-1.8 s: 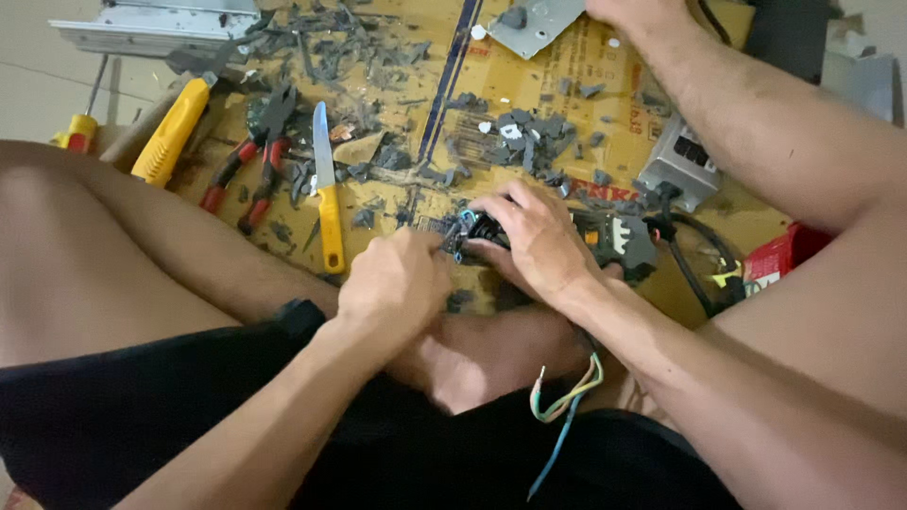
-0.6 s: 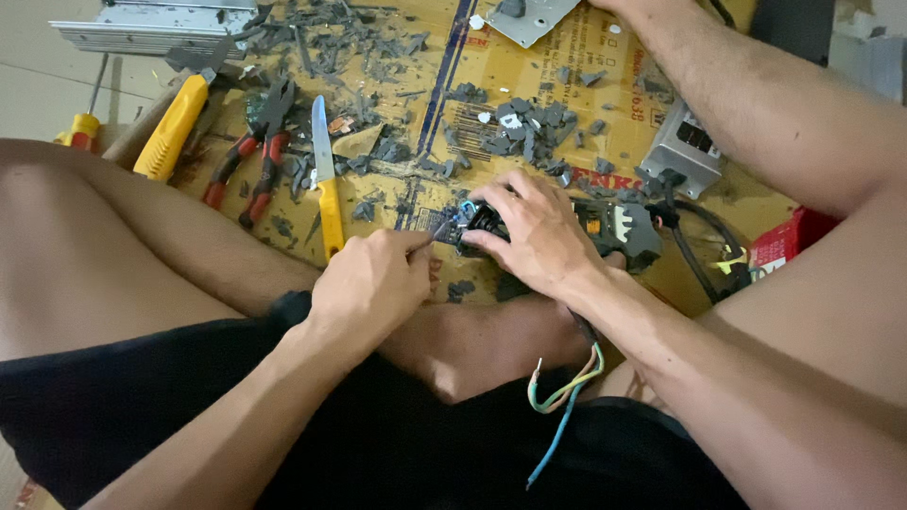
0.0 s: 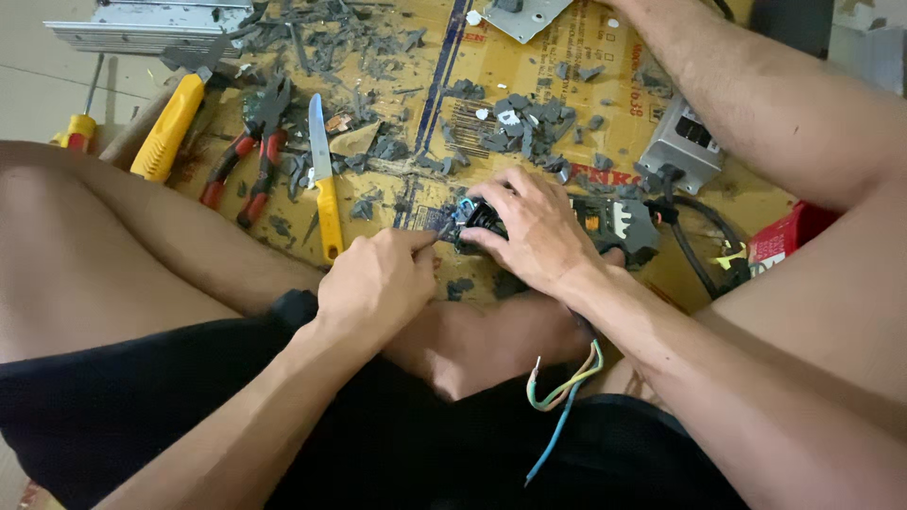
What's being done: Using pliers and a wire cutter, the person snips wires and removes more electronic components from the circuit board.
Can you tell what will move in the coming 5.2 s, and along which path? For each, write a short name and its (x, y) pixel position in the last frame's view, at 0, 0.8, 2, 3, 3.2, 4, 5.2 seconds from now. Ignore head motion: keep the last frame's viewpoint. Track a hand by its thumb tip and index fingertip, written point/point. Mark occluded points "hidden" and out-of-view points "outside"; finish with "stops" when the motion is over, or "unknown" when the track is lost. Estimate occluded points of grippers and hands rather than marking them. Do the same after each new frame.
red and black handled pliers: (261, 144) (261, 144) (346, 169) (396, 207) (405, 212) (385, 249) (406, 211)
small yellow-handled screwdriver: (442, 232) (359, 202) (399, 185) stops
circuit board with attached cable: (557, 227) (557, 211) (553, 198) (559, 206) (559, 208) (562, 225) (562, 215)
left hand: (427, 254)/(438, 251) (333, 202)/(303, 190) (327, 191)/(315, 201) (376, 226)/(355, 220) (383, 226)/(365, 238) (416, 265)/(403, 271) (383, 235)/(374, 247)
right hand: (467, 232)/(470, 196) (467, 204)/(487, 182) (464, 228)/(472, 129) (471, 237)/(489, 123) (488, 222)/(488, 134) (470, 245)/(465, 159) (457, 240)/(484, 134)

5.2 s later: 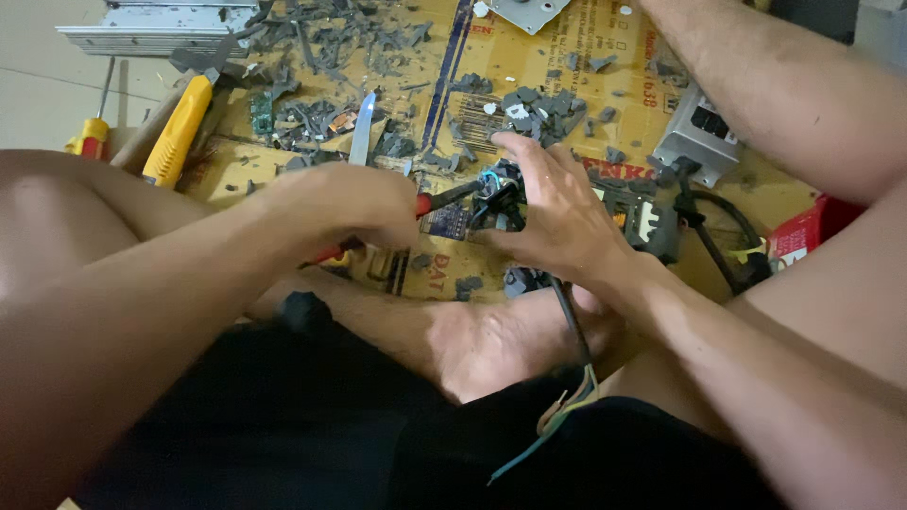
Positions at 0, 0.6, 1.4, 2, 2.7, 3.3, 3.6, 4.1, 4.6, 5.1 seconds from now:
red and black handled pliers: (415, 210) (408, 225) (401, 207) (425, 206) (408, 223) (396, 176) (413, 196) (425, 222) stops
circuit board with attached cable: (574, 213) (579, 214) (580, 212) (576, 214) (579, 210) (558, 216) (557, 221) (560, 210) (558, 212) (564, 207)
left hand: (392, 234)/(384, 246) (424, 247)/(421, 260) (421, 233)/(413, 242) (394, 212)/(384, 215) (429, 233)/(416, 247) (408, 194)/(384, 204) (415, 221)/(385, 199) (426, 250)/(401, 215) stops
right hand: (467, 240)/(493, 130) (484, 233)/(489, 140) (484, 223)/(498, 132) (468, 229)/(494, 133) (484, 225)/(497, 146) (454, 232)/(471, 186) (462, 228)/(469, 193) (459, 236)/(463, 196) (451, 238)/(463, 195) (468, 205)/(470, 195)

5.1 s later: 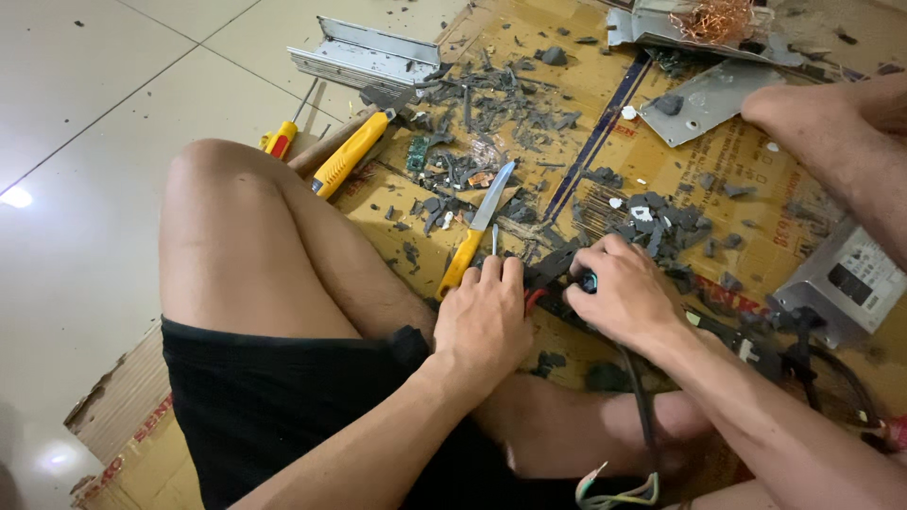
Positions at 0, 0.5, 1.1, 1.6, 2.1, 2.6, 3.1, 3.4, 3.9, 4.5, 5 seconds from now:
red and black handled pliers: (533, 292) (531, 295) (533, 294) (536, 290) (544, 274) (531, 301) (571, 305) (582, 301) (531, 319) (591, 345) (577, 338)
circuit board with attached cable: (669, 323) (670, 323) (669, 325) (672, 327) (668, 324) (692, 339) (689, 338) (691, 338) (686, 333) (695, 328) (686, 324)
left hand: (524, 322)/(510, 286) (522, 321)/(510, 286) (519, 320)/(509, 285) (522, 321)/(511, 285) (519, 261)/(510, 258) (485, 319)/(471, 318) (536, 316)/(496, 300) (531, 308)/(506, 307) (525, 334)/(512, 340) (577, 303)/(581, 327) (578, 314)/(569, 329)
right hand: (573, 290)/(576, 280) (572, 283)/(574, 277) (570, 283)/(579, 277) (574, 280)/(583, 267) (568, 294)/(603, 257) (565, 321)/(643, 277) (582, 326)/(641, 286) (589, 337)/(640, 290) (584, 330)/(628, 287) (597, 319)/(646, 258) (576, 310)/(630, 254)

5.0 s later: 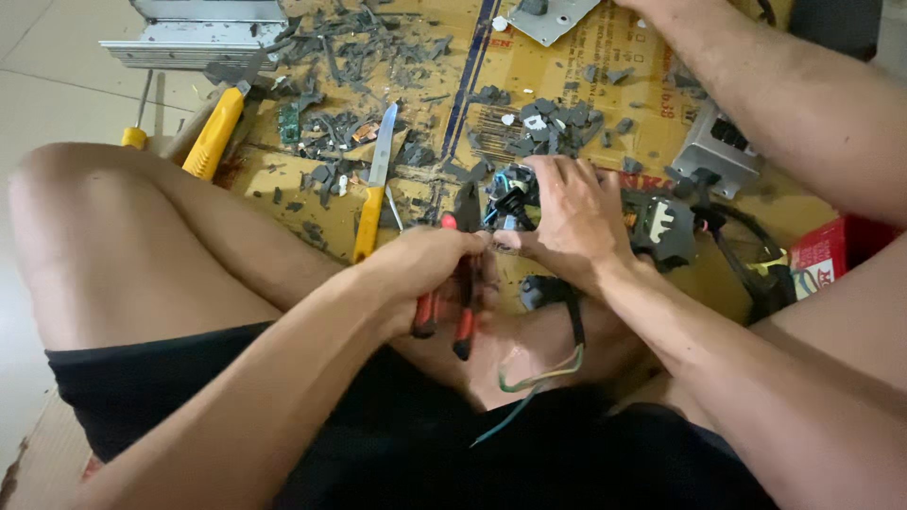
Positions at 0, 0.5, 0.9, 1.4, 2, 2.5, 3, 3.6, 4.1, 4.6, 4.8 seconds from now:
red and black handled pliers: (456, 255) (437, 248) (473, 253) (473, 253) (459, 210) (459, 208) (445, 176) (475, 205) (489, 204) (492, 237) (486, 217)
circuit board with attached cable: (591, 215) (598, 210) (597, 211) (598, 215) (594, 215) (597, 212) (599, 208) stops
left hand: (486, 237)/(486, 256) (472, 166)/(470, 191) (473, 181)/(484, 192) (482, 196)/(472, 199) (452, 230)/(414, 201) (466, 221)/(423, 218) (423, 178)/(405, 191) (449, 234)/(433, 241) (456, 228)/(442, 230) (509, 226)/(505, 244) (495, 246)/(485, 269)
right hand: (485, 234)/(527, 163) (498, 229)/(550, 148) (503, 226)/(541, 152) (503, 240)/(530, 163) (495, 236)/(529, 162) (510, 225)/(540, 153) (498, 232)/(548, 151) (507, 215)/(559, 138) (509, 214)/(562, 140) stops

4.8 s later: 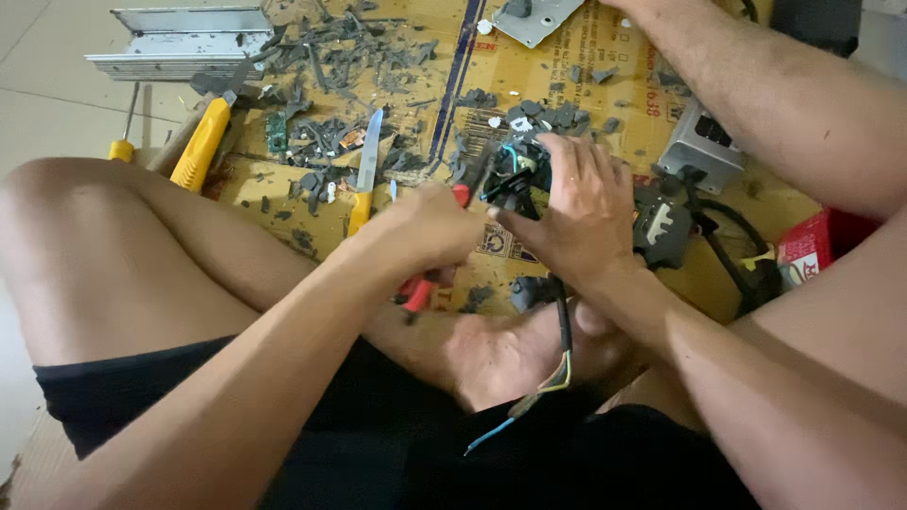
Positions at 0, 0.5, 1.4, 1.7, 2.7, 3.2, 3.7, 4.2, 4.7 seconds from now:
red and black handled pliers: (451, 220) (456, 206) (427, 242) (437, 245) (365, 244) stops
circuit board with attached cable: (588, 203) (589, 203) (585, 209) (585, 208) (570, 222) (571, 219) (567, 218) (567, 224) (566, 225)
left hand: (479, 247)/(470, 271) (452, 236)/(434, 240) (459, 280)/(450, 278) (485, 232)/(471, 259) (428, 247)/(418, 253) (423, 243)/(407, 245) (422, 246)/(419, 250) stops
right hand: (495, 209)/(541, 136) (489, 207)/(541, 135) (489, 221)/(534, 143) (478, 224)/(533, 147) (485, 201)/(466, 193) (469, 216)/(469, 204) (477, 207)/(474, 209) (486, 201)/(466, 217) (465, 230)/(466, 213)

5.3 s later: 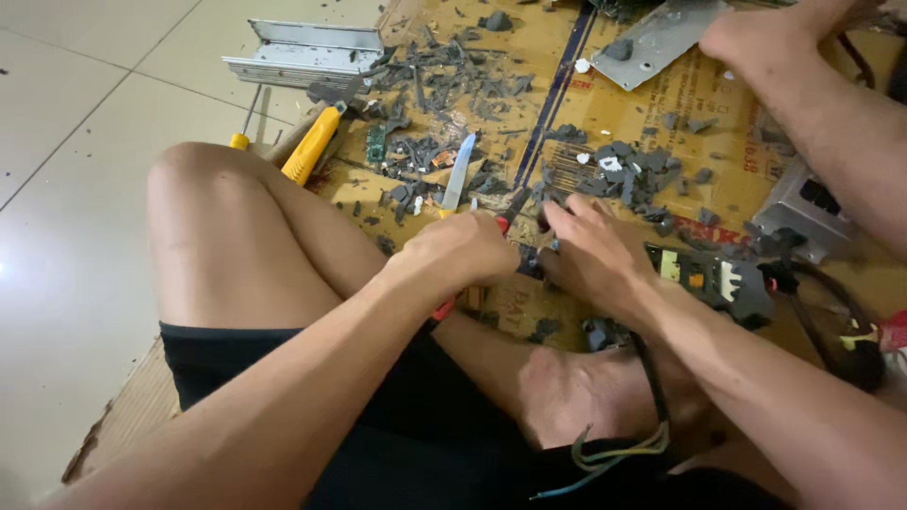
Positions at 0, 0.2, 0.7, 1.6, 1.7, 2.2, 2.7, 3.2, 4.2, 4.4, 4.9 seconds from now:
red and black handled pliers: (493, 234) (500, 239) (530, 262) (548, 262) (546, 262) (523, 295) (524, 288) (588, 249) (507, 205) (479, 204) (451, 210)
circuit board with attached cable: (658, 273) (658, 273) (678, 269) (677, 264) (677, 264) (677, 267) (675, 266) (676, 275) (675, 272) (665, 269) (663, 273)
left hand: (503, 257)/(480, 256) (516, 273)/(487, 265) (526, 297)/(500, 296) (525, 281)/(509, 287) (525, 272)/(510, 281) (540, 308)/(537, 314) (569, 269)/(550, 285) (560, 292)/(551, 252) (476, 222)/(472, 209) (452, 211)/(451, 195) (532, 245)/(519, 243)
right hand: (542, 259)/(553, 223) (546, 271)/(568, 228) (565, 272)/(612, 205) (564, 271)/(612, 206) (572, 262)/(619, 206) (563, 277)/(605, 209) (562, 272)/(602, 207) (684, 185)/(621, 203) (615, 235)/(648, 203) (552, 261)/(586, 217) (573, 235)/(579, 246)

